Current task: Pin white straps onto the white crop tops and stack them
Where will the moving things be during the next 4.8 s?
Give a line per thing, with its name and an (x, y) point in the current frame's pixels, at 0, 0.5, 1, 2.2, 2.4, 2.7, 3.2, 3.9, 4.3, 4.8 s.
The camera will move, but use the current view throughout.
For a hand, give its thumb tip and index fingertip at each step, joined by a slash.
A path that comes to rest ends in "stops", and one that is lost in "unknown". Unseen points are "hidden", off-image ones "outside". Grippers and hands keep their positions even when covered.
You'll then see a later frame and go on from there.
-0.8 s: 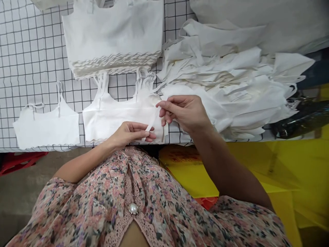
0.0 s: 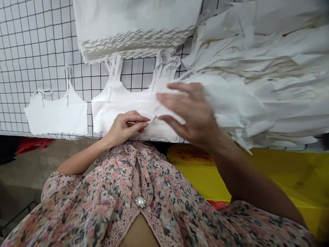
white crop top with thin straps: (135, 108) (140, 115) (140, 114) (141, 116) stops
left hand: (150, 125)/(149, 123) (145, 108)/(145, 105) (141, 108)/(139, 105) (143, 106)/(142, 109) (141, 106)/(141, 110) (142, 106)/(141, 112) (141, 107)/(141, 113) (142, 107)/(142, 113) (144, 108)/(144, 110) (145, 108)/(142, 110)
right hand: (160, 115)/(157, 100) (151, 109)/(151, 113) (146, 103)/(147, 107) (148, 107)/(145, 109) (149, 108)/(146, 111) (147, 112)/(145, 115) (148, 116)/(143, 117) (148, 114)/(142, 115) (150, 109)/(147, 113) (144, 104)/(152, 111)

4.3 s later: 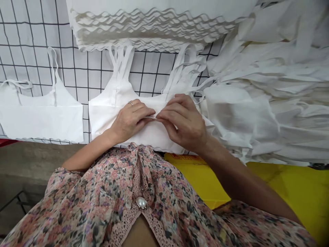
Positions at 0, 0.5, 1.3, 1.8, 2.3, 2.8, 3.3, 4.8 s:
white crop top with thin straps: (149, 129) (146, 129) (145, 122) (138, 120) stops
left hand: (152, 116)/(152, 118) (154, 117)/(149, 117) (148, 104)/(147, 106) (120, 134)/(123, 117) (128, 124)/(115, 100) (135, 124)/(131, 99) (101, 120)/(80, 99) unknown
right hand: (159, 118)/(154, 120) (151, 110)/(159, 118) unknown

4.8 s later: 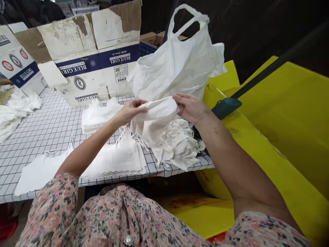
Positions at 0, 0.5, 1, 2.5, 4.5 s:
white crop top with thin straps: (154, 120) (157, 121) (128, 120) (129, 125) (112, 110)
left hand: (147, 110)/(147, 107) (143, 113)/(141, 123) unknown

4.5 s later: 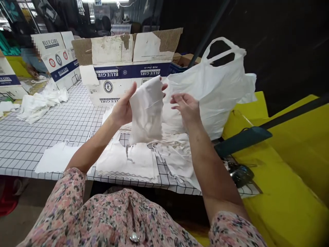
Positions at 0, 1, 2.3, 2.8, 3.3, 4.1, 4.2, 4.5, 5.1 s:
white crop top with thin straps: (147, 111) (140, 115) hidden hidden (135, 122) (133, 158) (134, 160) (133, 163) (132, 164)
left hand: (138, 79)/(160, 84) (148, 91)/(143, 94) unknown
right hand: (174, 91)/(167, 97) (149, 96)/(153, 98) unknown

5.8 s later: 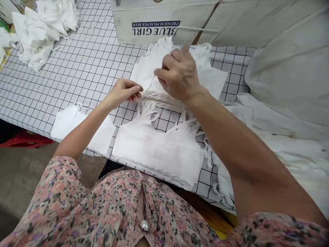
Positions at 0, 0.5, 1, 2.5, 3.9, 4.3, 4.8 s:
white crop top with thin straps: (157, 151) (155, 156) (156, 156) (159, 160) (160, 159) (158, 158) (154, 152)
left hand: (141, 89)/(143, 93) (146, 124)/(152, 128) (150, 128)/(153, 131) (145, 103)/(142, 118) (153, 142)/(146, 142) (149, 148)/(148, 150) (147, 133)/(145, 135)
right hand: (154, 66)/(156, 77) (159, 132)/(154, 132) (163, 152)/(154, 146) (151, 157)/(149, 158) (151, 135)/(155, 130) (147, 148)/(144, 145) (147, 128)/(148, 132)

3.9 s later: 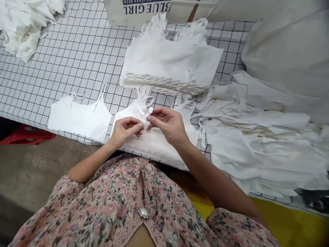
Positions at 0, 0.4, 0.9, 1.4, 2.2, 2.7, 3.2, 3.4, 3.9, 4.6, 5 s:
white crop top with thin straps: (154, 141) (155, 143) (151, 139) (157, 145) (158, 148) (157, 147) (160, 141) (159, 141) (160, 139) (155, 134) (154, 134)
left hand: (147, 124)/(141, 126) (144, 132)/(143, 134) (141, 117)/(140, 119) (144, 125)/(142, 125) (144, 126)/(142, 127) (143, 126)/(141, 127) (141, 128)/(138, 127) (140, 127)/(136, 128) (138, 121)/(138, 125) (143, 97)/(141, 93) (144, 100)/(136, 102)
right hand: (145, 117)/(150, 115) (142, 131)/(139, 130) (141, 111)/(143, 116) (148, 119)/(149, 122) (146, 121)/(146, 125) (142, 121)/(141, 125) (146, 102)/(146, 106) (145, 98)/(144, 99) (138, 148)/(131, 136) (132, 150)/(125, 135) (133, 151)/(126, 136)

